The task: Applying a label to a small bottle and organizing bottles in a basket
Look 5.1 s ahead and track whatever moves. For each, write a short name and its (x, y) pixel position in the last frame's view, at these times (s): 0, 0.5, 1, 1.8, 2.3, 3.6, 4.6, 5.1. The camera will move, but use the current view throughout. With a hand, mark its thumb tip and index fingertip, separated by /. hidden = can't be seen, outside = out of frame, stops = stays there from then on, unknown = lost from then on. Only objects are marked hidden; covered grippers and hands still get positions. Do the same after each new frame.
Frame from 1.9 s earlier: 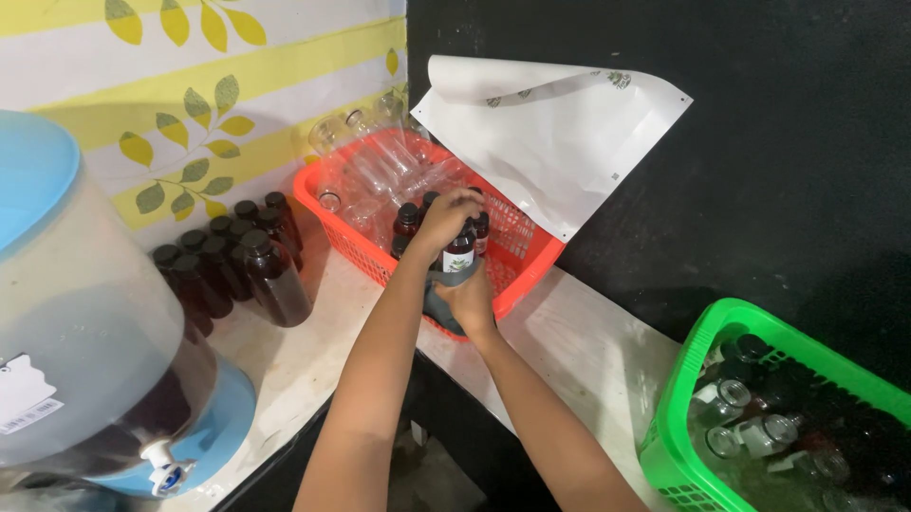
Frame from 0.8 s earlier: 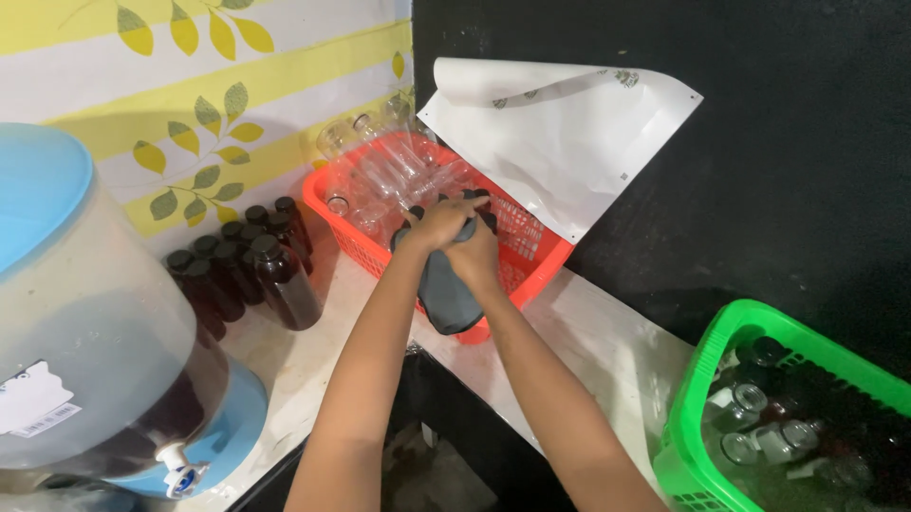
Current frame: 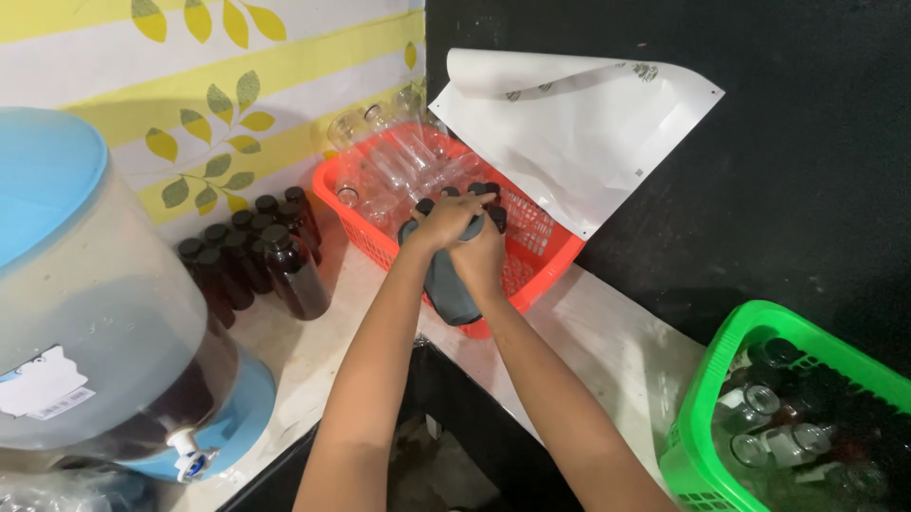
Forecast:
small dark bottle with white label: (470, 236) (471, 248) (465, 255) (468, 238) (469, 252) (487, 245) (474, 251) (473, 255)
dark gray cloth: (447, 286) (447, 290) (446, 300) (457, 289) (452, 298) (468, 298) (461, 301) (468, 315)
left hand: (478, 216)/(485, 203) (487, 207)/(500, 194) (489, 206)/(498, 206) (489, 212)/(503, 211) (503, 211)/(509, 221) (518, 216)/(515, 219) (496, 225)/(502, 222) (489, 208)/(496, 188)
right hand: (447, 228)/(467, 217) (440, 270)/(478, 242) (447, 292)/(481, 273) (439, 244)/(472, 214) (444, 281)/(482, 258) (468, 244)/(486, 224) (440, 263)/(489, 224) (445, 287)/(483, 245)

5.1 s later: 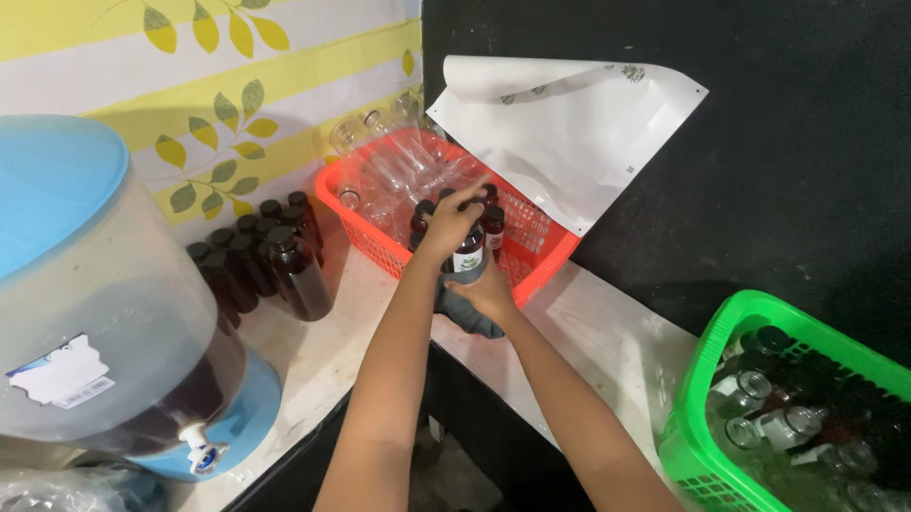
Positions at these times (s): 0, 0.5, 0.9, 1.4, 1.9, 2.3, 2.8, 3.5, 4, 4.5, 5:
small dark bottle with white label: (468, 252) (468, 248) (466, 241) (465, 250) (463, 240) (463, 253) (466, 232) (463, 257) (462, 250) (462, 255) (465, 235)
dark gray cloth: (464, 310) (469, 305) (464, 299) (470, 308) (465, 297) (459, 308) (469, 295) (461, 313) (464, 301) (463, 313) (463, 291)
left hand: (483, 205)/(489, 185) (477, 203)/(497, 193) (472, 208)/(495, 192) (482, 201)/(494, 196) (478, 203)/(490, 196) (480, 201)/(490, 194) (478, 197)/(484, 204) stops
right hand: (442, 283)/(478, 242) (440, 268)/(475, 232) (437, 258)/(462, 219) (438, 287)/(458, 247) (444, 264)/(461, 230) (439, 294)/(468, 254) (436, 257)/(457, 209) (447, 289)/(473, 254) (443, 268)/(468, 226) (446, 289)/(471, 255) (436, 254)/(462, 211)

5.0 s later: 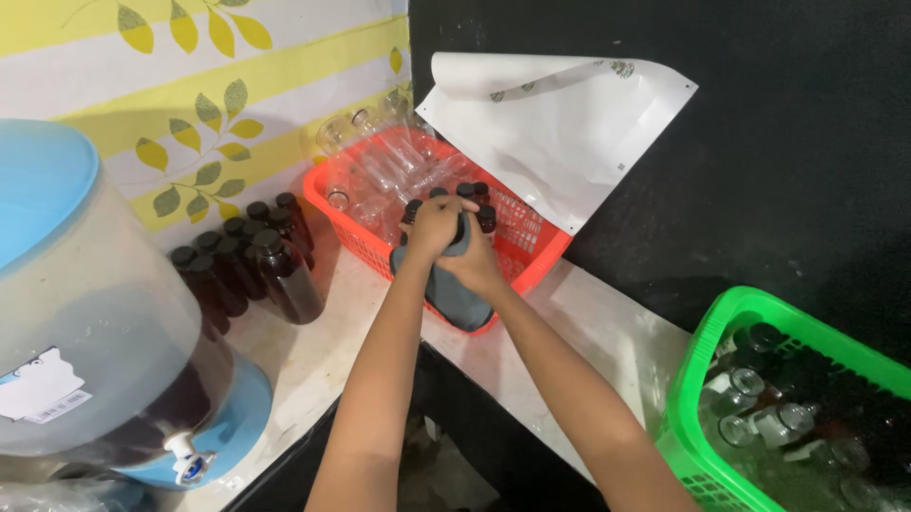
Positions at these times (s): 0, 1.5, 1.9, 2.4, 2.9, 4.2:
small dark bottle with white label: (455, 236) (452, 263) (454, 255) (456, 250) (454, 260) (454, 259)
dark gray cloth: (454, 293) (456, 317) (457, 308) (448, 299) (454, 313) (461, 319)
right hand: (427, 256)/(453, 212) (435, 300)/(457, 267) (428, 282)/(447, 236) (425, 277)/(450, 230) (430, 292)/(446, 255) (436, 296)/(457, 264)

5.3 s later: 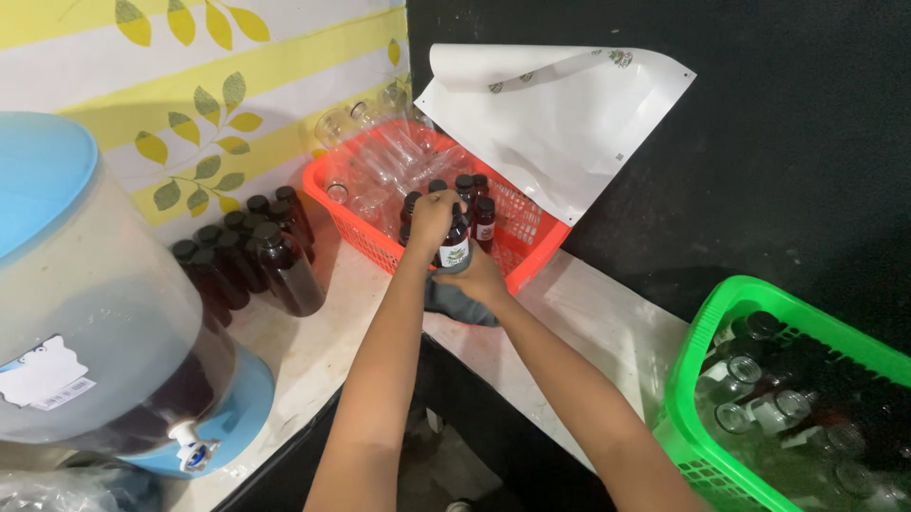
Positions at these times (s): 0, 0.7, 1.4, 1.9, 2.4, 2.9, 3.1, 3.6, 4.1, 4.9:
dark gray cloth: (455, 302) (443, 294) (449, 293) (445, 296) (457, 293) (451, 301) (455, 304) (456, 283) stops
left hand: (459, 200)/(468, 211) (459, 194)/(469, 204) (459, 197)/(469, 203) (458, 198)/(473, 196) (467, 197)/(482, 197) (457, 197)/(474, 194) (453, 195)/(470, 190) (463, 192)/(476, 186) (474, 196)/(484, 188) (467, 196)/(480, 192)
right hand: (428, 280)/(454, 245) (432, 276)/(463, 246) (420, 246)/(455, 212) (432, 282)/(463, 252) (428, 251)/(450, 208) (434, 283)/(455, 255) (433, 288)/(452, 260) (445, 255)/(444, 228) (446, 248)/(459, 219) (430, 261)/(464, 202)

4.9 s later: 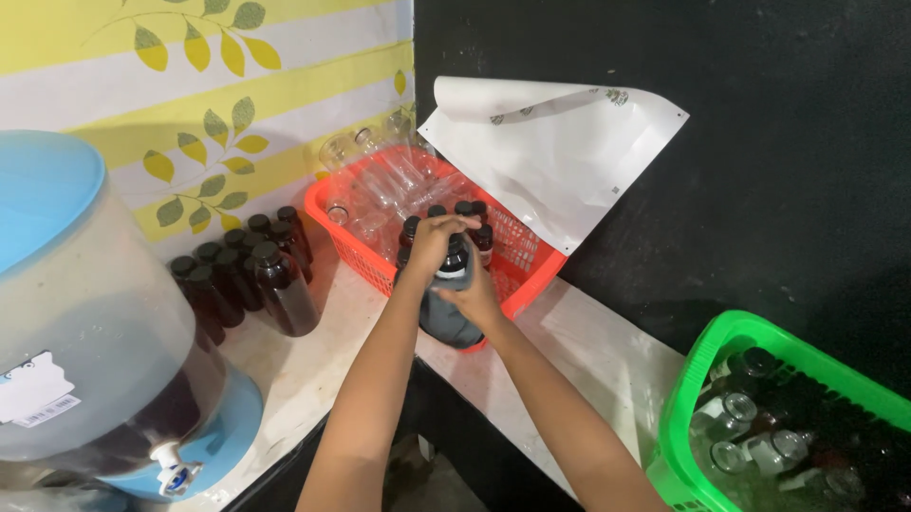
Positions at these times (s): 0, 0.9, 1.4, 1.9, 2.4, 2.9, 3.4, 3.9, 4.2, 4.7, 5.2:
left hand: (465, 223)/(478, 219) (461, 219)/(477, 213) (465, 222)/(483, 217) (467, 218)/(485, 216) (465, 221)/(483, 218) (465, 223)/(481, 217) (469, 227)/(485, 234) (468, 226)/(482, 237) (462, 227)/(476, 236) (464, 230)/(481, 239) (456, 229)/(472, 239)
right hand: (426, 285)/(461, 229) (448, 272)/(457, 243) (449, 265)/(464, 245) (430, 298)/(474, 240) (441, 275)/(462, 256) (450, 276)/(465, 250) (449, 270)/(464, 254) (446, 268)/(463, 255) (427, 291)/(460, 252) (431, 302)/(460, 274) (428, 278)/(462, 246)

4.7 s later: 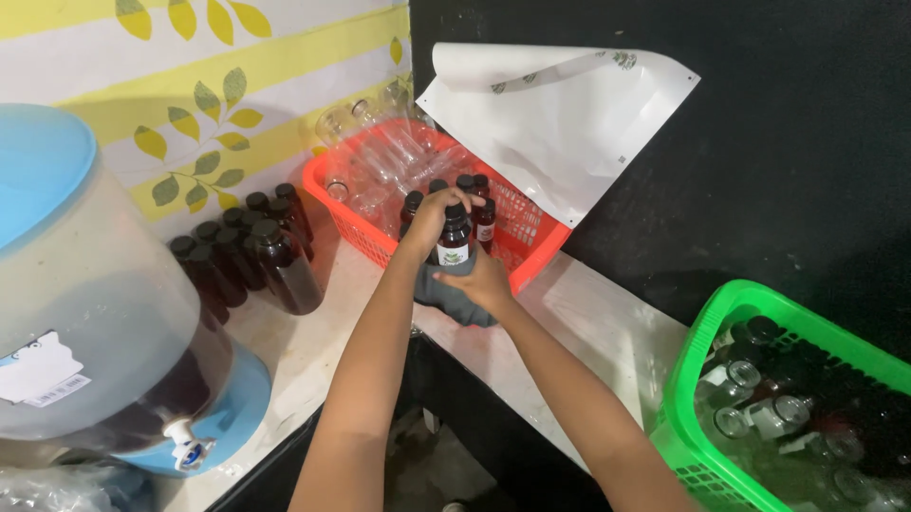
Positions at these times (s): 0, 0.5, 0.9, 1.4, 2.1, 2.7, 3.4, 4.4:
small dark bottle with white label: (453, 243) (454, 234) (454, 245) (458, 227) (458, 240) (456, 216) (459, 223) (455, 234)
dark gray cloth: (450, 296) (449, 289) (448, 299) (462, 293) (462, 297) (454, 276) (450, 272) (451, 290)
left hand: (465, 202)/(482, 212) (456, 202)/(472, 212) (457, 197)/(474, 213) (455, 197)/(474, 203) (474, 196)/(476, 204) (466, 197)/(470, 196) stops
right hand: (432, 277)/(461, 248) (429, 253)/(463, 220) (431, 282)/(464, 252) (432, 250)/(453, 205) (440, 279)/(453, 250) (427, 233)/(441, 208) (446, 226)/(455, 216) (428, 258)/(457, 221)

